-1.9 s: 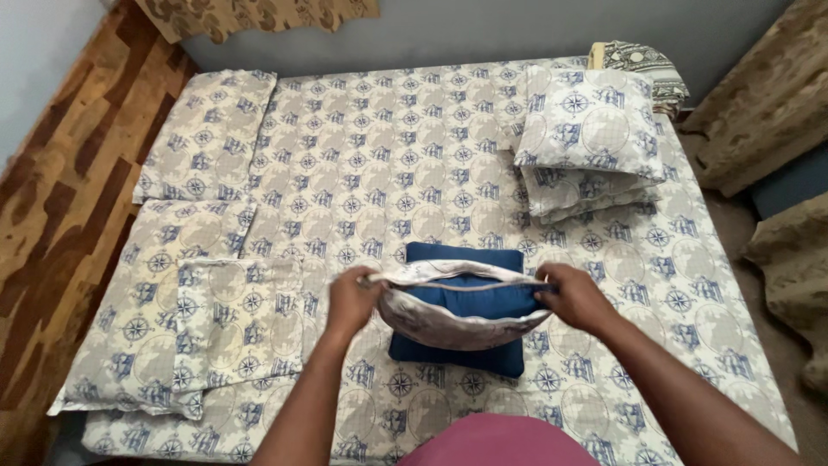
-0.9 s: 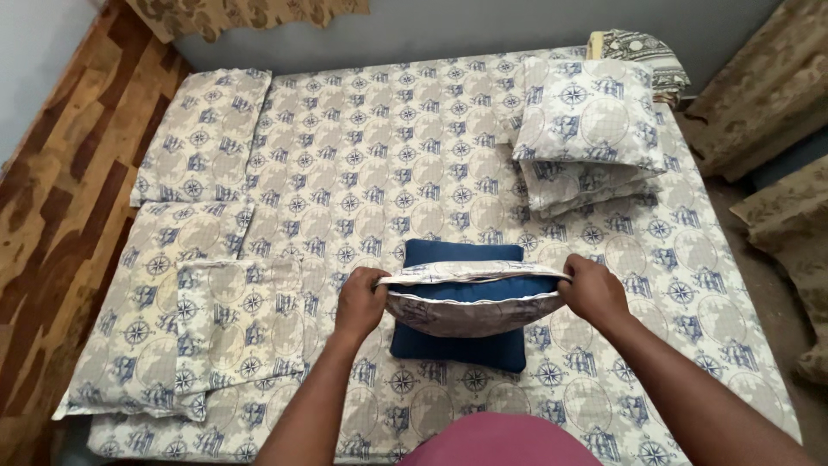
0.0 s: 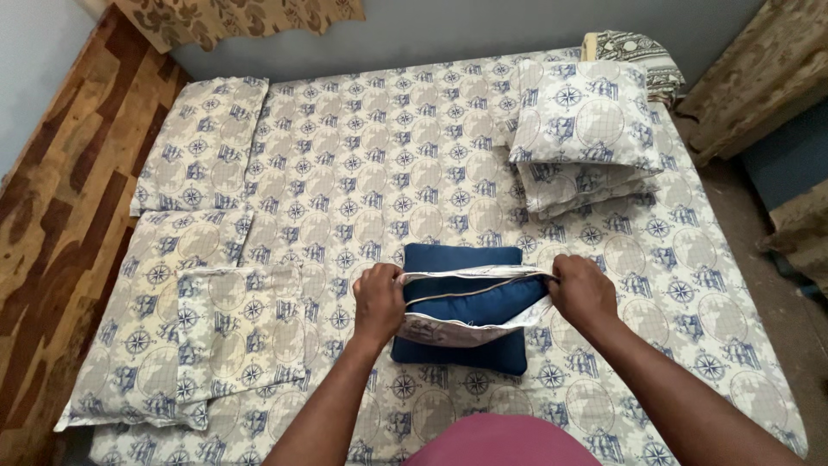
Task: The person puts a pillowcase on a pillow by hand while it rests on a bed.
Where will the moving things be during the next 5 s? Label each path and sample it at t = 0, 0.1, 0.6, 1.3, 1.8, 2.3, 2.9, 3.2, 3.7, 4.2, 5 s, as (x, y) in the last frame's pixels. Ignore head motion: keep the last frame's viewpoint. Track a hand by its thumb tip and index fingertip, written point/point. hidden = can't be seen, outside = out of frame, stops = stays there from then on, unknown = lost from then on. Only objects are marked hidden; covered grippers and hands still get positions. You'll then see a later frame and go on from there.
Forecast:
left hand: (400, 277)/(400, 277) (399, 276)/(401, 273) (391, 281)/(392, 283) (388, 311)/(395, 301) (372, 312)/(378, 297) (370, 309)/(371, 301) (361, 301)/(365, 292) (362, 303)/(366, 295) (365, 300)/(368, 292) (379, 295)/(382, 290) (393, 292)/(392, 281)
right hand: (548, 279)/(557, 274) (543, 277)/(545, 267) (534, 272)/(539, 264) (564, 261)/(572, 267) (553, 288)/(559, 275) (558, 278)/(559, 267) (545, 283)/(545, 269) (552, 279)/(553, 276) (558, 270)/(556, 271) (569, 254)/(570, 260) (390, 305)/(404, 299)

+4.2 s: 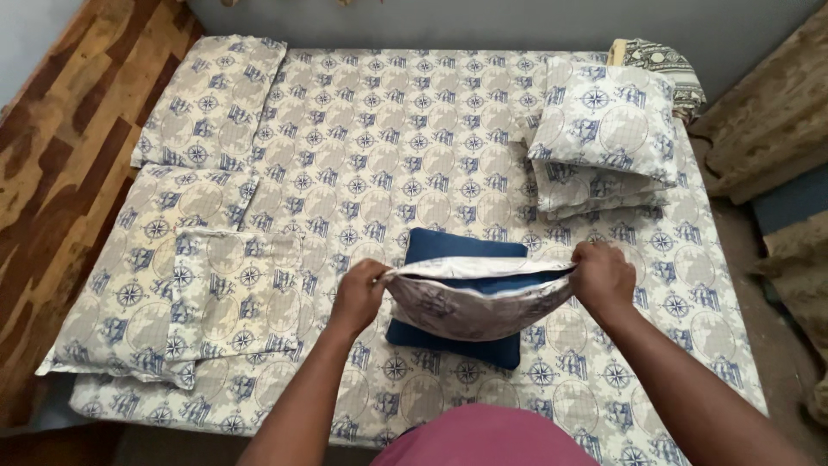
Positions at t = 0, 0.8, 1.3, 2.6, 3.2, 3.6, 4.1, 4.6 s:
right hand: (580, 258)/(579, 264) (398, 287)/(412, 282) (410, 279)/(412, 276) (438, 270)/(443, 283) (442, 269)/(445, 284) (441, 269)/(443, 284) (441, 271)/(444, 285) (448, 271)/(454, 285)

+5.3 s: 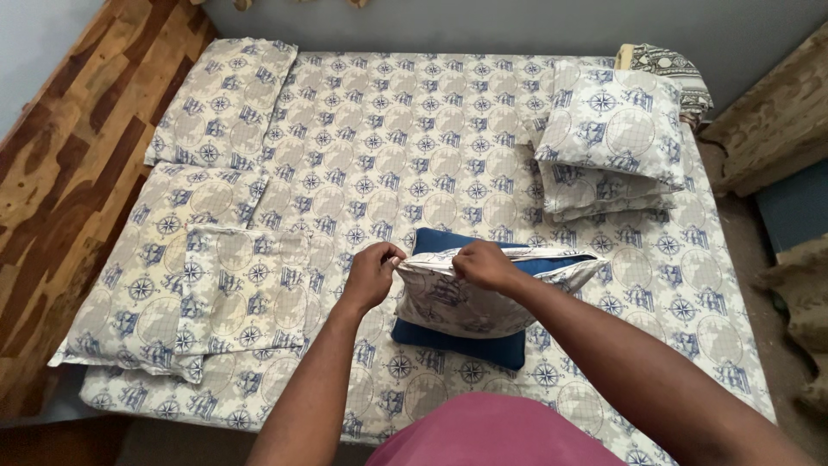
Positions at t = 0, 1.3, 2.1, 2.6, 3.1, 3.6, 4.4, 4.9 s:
blue cushion in a compass-print pillowcase: (484, 293) (481, 295) (502, 293) (490, 294) (461, 290) (456, 289) (424, 300) (445, 279)
left hand: (398, 258)/(401, 257) (389, 260)/(392, 258) (320, 255)/(327, 252) (406, 267)/(411, 264) (371, 262)/(372, 257) (363, 266)/(367, 261) (472, 288)/(473, 273) (391, 209)/(401, 231)
right hand: (457, 263)/(462, 278) (480, 270)/(482, 284) (541, 270)/(541, 285) (511, 268)/(510, 283) (507, 264)/(508, 275) (540, 255)/(548, 270) (493, 266)/(491, 281) (524, 316)/(520, 253)

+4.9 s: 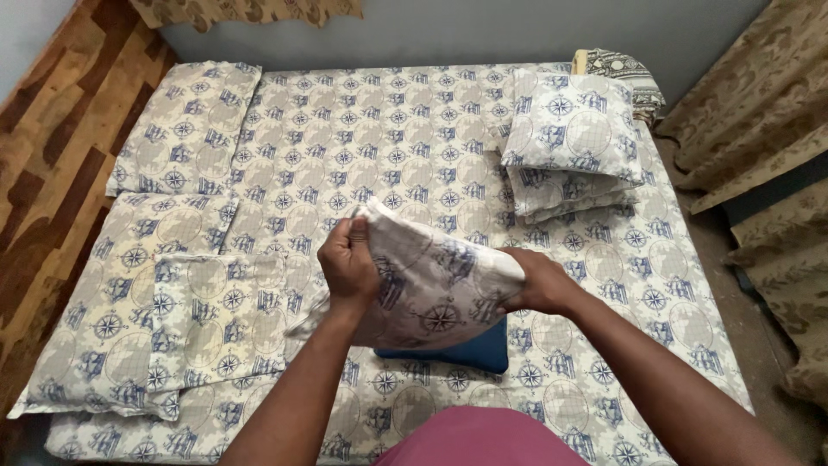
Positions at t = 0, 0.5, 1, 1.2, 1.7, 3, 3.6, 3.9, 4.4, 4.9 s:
blue cushion in a compass-print pillowcase: (420, 285) (424, 292) (527, 314) (487, 332) (471, 316) (449, 288) (409, 295) (426, 248) (477, 248) (470, 258)
left hand: (361, 219)/(372, 240) (330, 221)/(339, 241) (464, 295)/(460, 265) (415, 294)/(418, 292) (400, 290)/(403, 275) (370, 293)/(369, 284) (433, 307)/(420, 296) (388, 253)/(377, 250) (389, 286)/(373, 234) (400, 260)/(395, 238)
right hand: (502, 315)/(493, 253) (509, 308)/(503, 286) (454, 293)/(469, 277) (492, 317)/(489, 271) (547, 324)/(545, 294) (532, 287)/(539, 287) (486, 309)/(486, 303) (520, 294)/(539, 270) (567, 291)/(565, 235) (535, 273)/(543, 250)

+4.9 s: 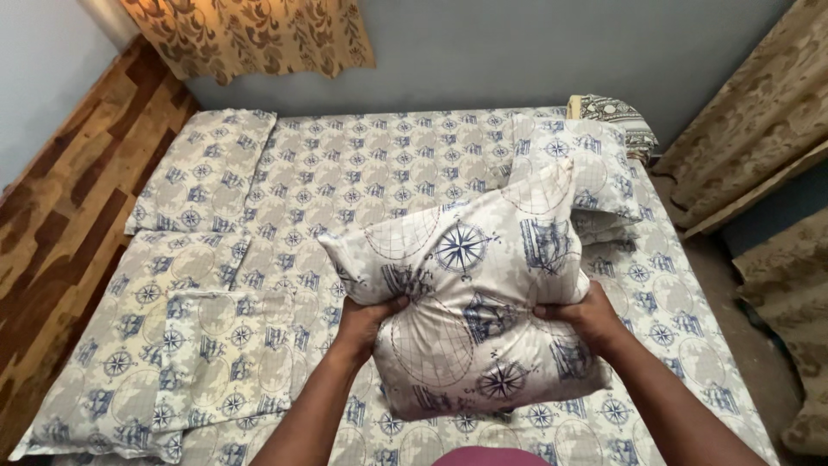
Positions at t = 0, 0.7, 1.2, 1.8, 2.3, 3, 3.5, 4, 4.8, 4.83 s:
blue cushion in a compass-print pillowcase: (472, 298) (447, 274) (400, 300) (395, 286) (440, 298) (459, 314) (511, 285) (468, 267) (569, 212) (594, 216)
left hand: (405, 300)/(400, 278) (382, 293)/(418, 313) (397, 267)/(445, 285) (405, 251)/(449, 267) (365, 231)/(396, 241) (369, 258)/(375, 252) (300, 241)/(303, 255) (381, 232)/(343, 213) (344, 232)/(323, 223) (319, 237)/(299, 228)
right hand: (537, 312)/(543, 290) (502, 312)/(505, 285) (545, 208)/(561, 146) (403, 265)/(417, 183) (502, 219)/(540, 185) (544, 259)/(531, 274) (559, 264)/(556, 264) (523, 262)/(519, 262) (592, 224)/(596, 214) (606, 223)/(612, 210)

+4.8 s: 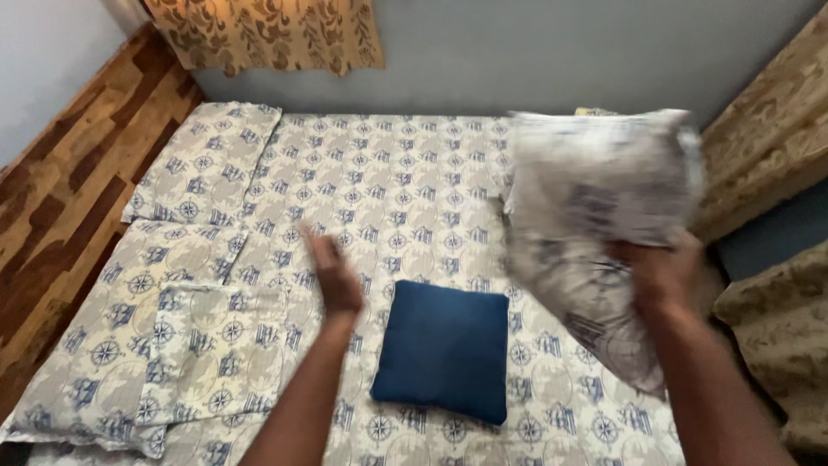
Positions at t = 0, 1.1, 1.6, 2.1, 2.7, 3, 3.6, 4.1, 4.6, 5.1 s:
blue cushion in a compass-print pillowcase: (602, 233) (523, 246) (500, 291) (431, 296) (447, 340) (461, 323) (407, 381) (417, 360) (468, 355) (443, 339)
left hand: (323, 237)/(301, 225) (237, 247)/(247, 244) (382, 292)/(353, 208) (401, 265)/(406, 267) (325, 287)/(348, 315) (332, 261)/(324, 252) (447, 325)/(416, 344) (402, 299)/(380, 331) (461, 392)/(456, 289) (435, 356)/(417, 346)
right hand: (613, 241)/(620, 228) (514, 302)/(515, 288) (530, 324)/(534, 309) (526, 313)/(546, 283) (594, 315)/(591, 314) (602, 294)/(590, 308) (439, 341)/(453, 342) (492, 344)/(515, 364) (471, 313)/(502, 340) (509, 315)/(534, 315)

